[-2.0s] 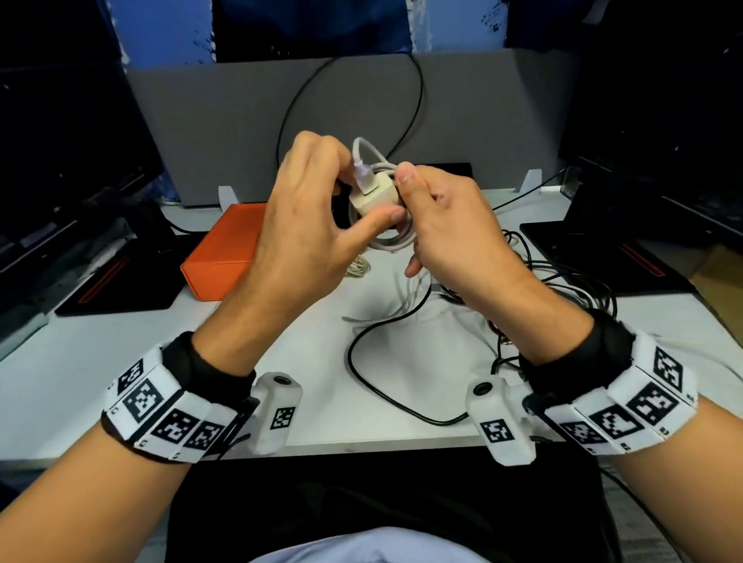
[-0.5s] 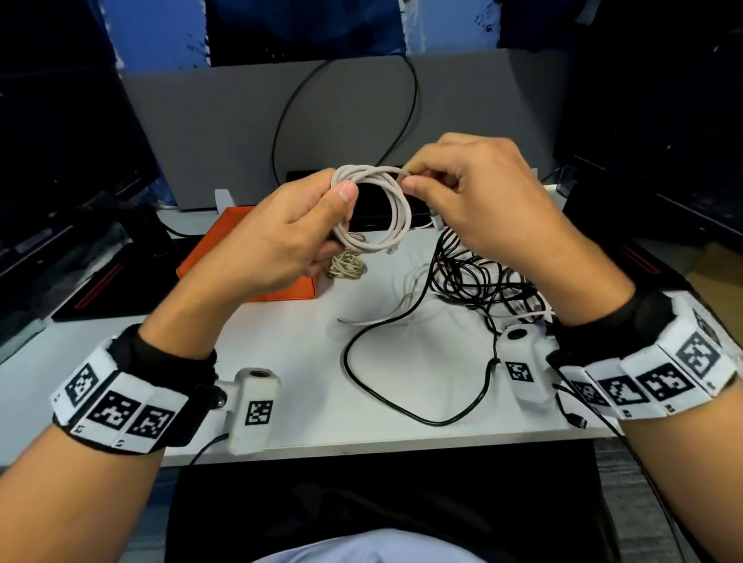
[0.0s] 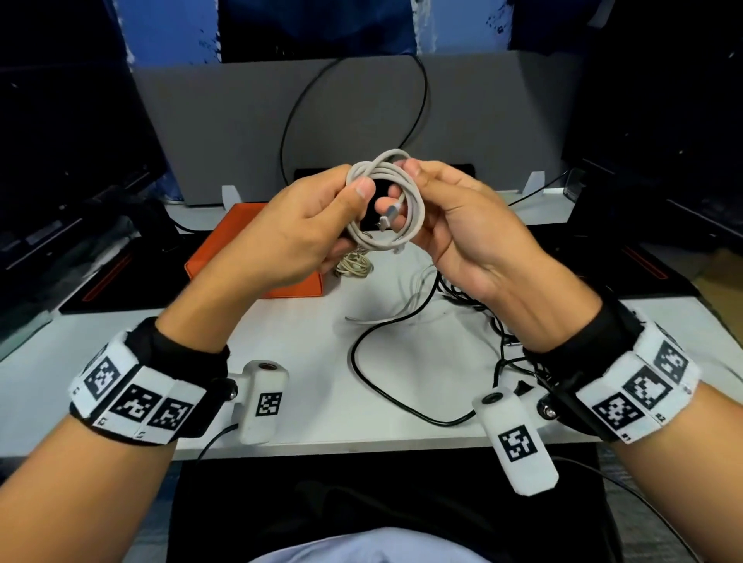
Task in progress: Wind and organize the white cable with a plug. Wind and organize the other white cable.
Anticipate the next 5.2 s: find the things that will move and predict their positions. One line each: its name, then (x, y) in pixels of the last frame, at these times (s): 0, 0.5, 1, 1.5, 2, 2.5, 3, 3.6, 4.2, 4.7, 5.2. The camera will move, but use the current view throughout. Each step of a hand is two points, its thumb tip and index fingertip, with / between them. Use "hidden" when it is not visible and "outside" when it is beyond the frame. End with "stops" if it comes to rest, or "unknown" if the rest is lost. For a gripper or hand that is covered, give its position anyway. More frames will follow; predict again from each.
white cable with charger plug: (384, 204) (381, 192) (376, 203) (383, 204) (387, 195) (387, 223) (389, 250) (389, 250) (396, 230) stops
tangle of mostly black cables: (476, 302) (476, 302) (476, 302) (476, 302) (476, 302) (476, 302) (476, 302) (493, 265) (517, 249) (511, 268) (521, 273)
left hand: (369, 181)/(358, 216) (365, 167)/(356, 203) (361, 200)/(376, 201) (364, 189)/(372, 213) (422, 301)/(401, 269) (446, 303)/(426, 284) (379, 254)/(386, 249) (414, 242)/(401, 250) (417, 264)/(431, 268) (462, 270)/(468, 236) (460, 299)/(462, 294)
right hand: (408, 168)/(393, 171) (382, 219)/(372, 208) (419, 198)/(397, 195) (396, 237)/(393, 227) (401, 202)/(402, 207) (402, 236)/(399, 241) (403, 255)/(409, 263) (457, 212)/(455, 223) (525, 209)/(518, 203) (513, 262)/(505, 263) (528, 232)/(507, 233)

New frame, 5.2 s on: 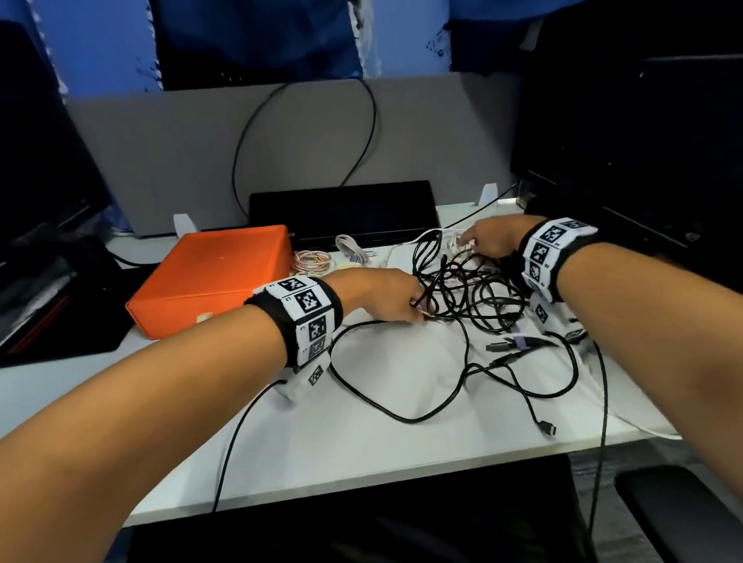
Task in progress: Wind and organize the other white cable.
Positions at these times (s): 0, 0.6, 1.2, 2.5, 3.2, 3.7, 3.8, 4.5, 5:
white USB cable: (457, 246) (455, 224) (376, 201) (332, 202) (297, 272) (338, 144) (343, 162) (286, 174) (268, 261)
tangle of mostly black cables: (470, 290) (467, 292) (446, 302) stops
left hand: (419, 317)/(422, 311) (423, 314)/(423, 314) (359, 167)/(343, 166) (227, 174)/(192, 212) (274, 189)/(266, 232) (271, 200)/(250, 251) (267, 193)/(261, 247) (236, 173)/(276, 172) (296, 234)/(334, 225)
right hand: (481, 245)/(463, 247) (451, 201)/(467, 202) (350, 121)/(376, 160) (512, 99)/(497, 137) (330, 177)/(348, 210) (446, 102)/(438, 141) (443, 129)/(438, 144) (364, 193)/(335, 167) (333, 248)/(345, 274)

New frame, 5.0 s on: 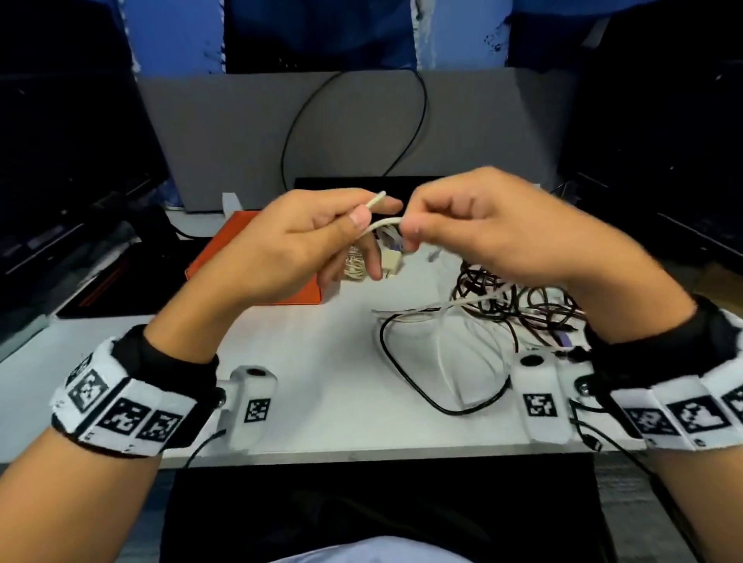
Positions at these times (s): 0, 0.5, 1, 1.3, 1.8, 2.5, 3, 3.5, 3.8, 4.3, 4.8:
white USB cable: (383, 222) (375, 204) (377, 186) (311, 173) (372, 232) (368, 202) (389, 207) (318, 137) (326, 175) (375, 219) (347, 174)
left hand: (368, 211)/(402, 206) (363, 188)/(371, 221) (359, 173)/(413, 188) (277, 112)/(332, 87) (357, 225)/(385, 265) (354, 176)/(385, 200) (365, 165)/(382, 210) (297, 115)/(343, 101) (336, 166)/(340, 143) (367, 194)/(375, 232) (321, 128)/(393, 128)
right hand: (403, 226)/(410, 253) (422, 168)/(432, 198) (450, 137)/(453, 171) (367, 264)/(340, 267) (440, 179)/(451, 195) (384, 166)/(377, 219) (404, 145)/(410, 202) (377, 197)/(380, 236) (364, 255)/(374, 276) (383, 183)/(379, 231) (397, 171)/(386, 197)

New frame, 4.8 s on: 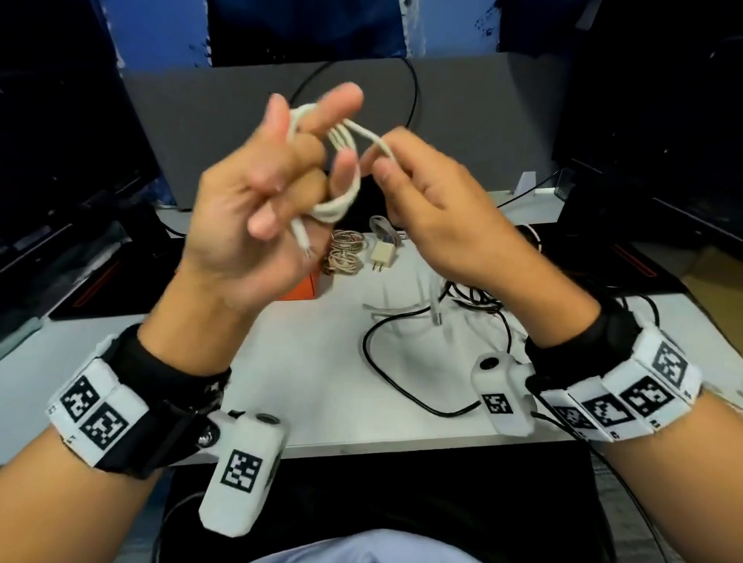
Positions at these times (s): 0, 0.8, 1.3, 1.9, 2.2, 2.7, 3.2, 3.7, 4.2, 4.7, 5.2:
white USB cable: (326, 165) (343, 210) (349, 195) (356, 177) (370, 206) (383, 204) (374, 200) (383, 190) (376, 206) (370, 195) (366, 156)
left hand: (297, 118)/(369, 115) (337, 181)/(365, 238) (346, 146)/(373, 198) (338, 142)/(365, 172) (353, 165)/(349, 202) (361, 172)/(369, 207) (355, 171)/(345, 201) (364, 176)/(360, 198) (329, 224)/(343, 222) (352, 163)/(348, 150) (339, 130)/(333, 124)
right hand: (379, 160)/(369, 188) (354, 182)/(352, 211) (380, 164)/(374, 207) (380, 154)/(377, 199) (361, 176)/(382, 209) (391, 149)/(372, 156) (396, 153)/(378, 153) (410, 137)/(392, 140) (391, 154)/(378, 177) (386, 144)/(372, 168) (381, 123)/(372, 143)

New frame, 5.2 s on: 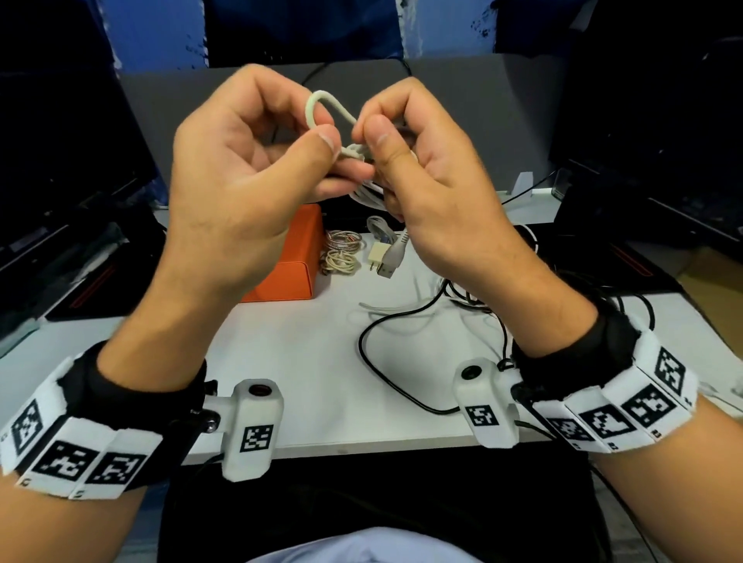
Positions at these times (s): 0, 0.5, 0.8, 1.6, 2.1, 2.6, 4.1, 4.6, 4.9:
white USB cable: (360, 157) (362, 204) (380, 213) (354, 200) (372, 203) (361, 190) (364, 193) (366, 185) (355, 184)
left hand: (333, 131)/(327, 125) (355, 213)/(359, 154) (378, 207)/(377, 209) (328, 170)/(327, 213) (350, 177)/(345, 224) (334, 163)/(333, 205) (365, 222)/(351, 154) (350, 199)/(344, 216) (340, 197)/(353, 197)
right hand: (375, 124)/(366, 144) (379, 150)/(372, 160) (388, 160)/(381, 169) (384, 197)/(377, 204) (402, 160)/(406, 154) (377, 143)/(354, 195) (393, 181)/(392, 213) (393, 183)/(391, 208) (383, 185)/(377, 210)

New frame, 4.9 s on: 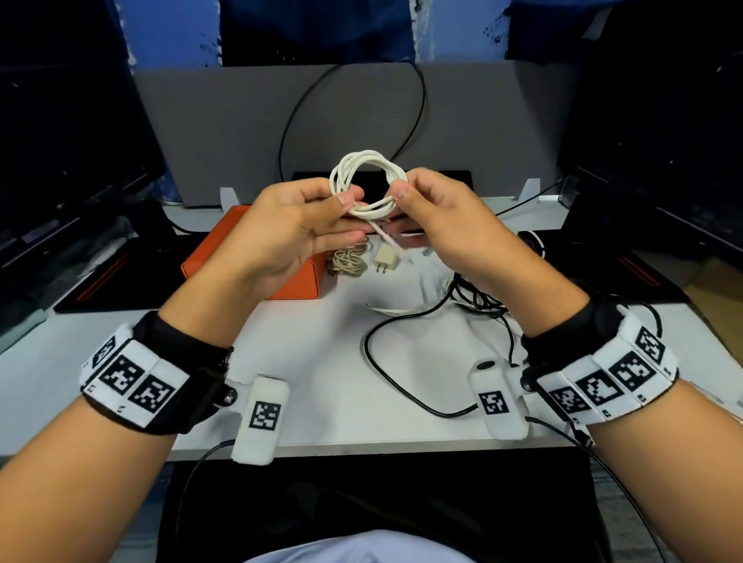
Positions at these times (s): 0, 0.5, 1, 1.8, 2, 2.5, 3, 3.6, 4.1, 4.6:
white USB cable: (368, 186) (359, 227) (371, 239) (356, 291) (355, 294) (350, 285) (362, 283) (364, 288) (374, 268) (378, 211)
left hand: (353, 198)/(366, 198) (341, 202)/(348, 195) (349, 239)/(354, 226) (347, 307)/(329, 303) (360, 285)/(335, 294) (349, 278)/(333, 288) (342, 287)/(340, 298) (351, 291)/(345, 306) (354, 275)/(354, 276) (364, 204)/(361, 212)
right hand: (396, 188)/(389, 212) (381, 225)/(373, 246) (390, 235)/(388, 245) (394, 311)/(394, 283) (398, 309)/(423, 316) (403, 321)/(415, 323) (386, 289)/(417, 304) (374, 294)/(385, 289) (386, 289)/(384, 287) (389, 209)/(383, 228)

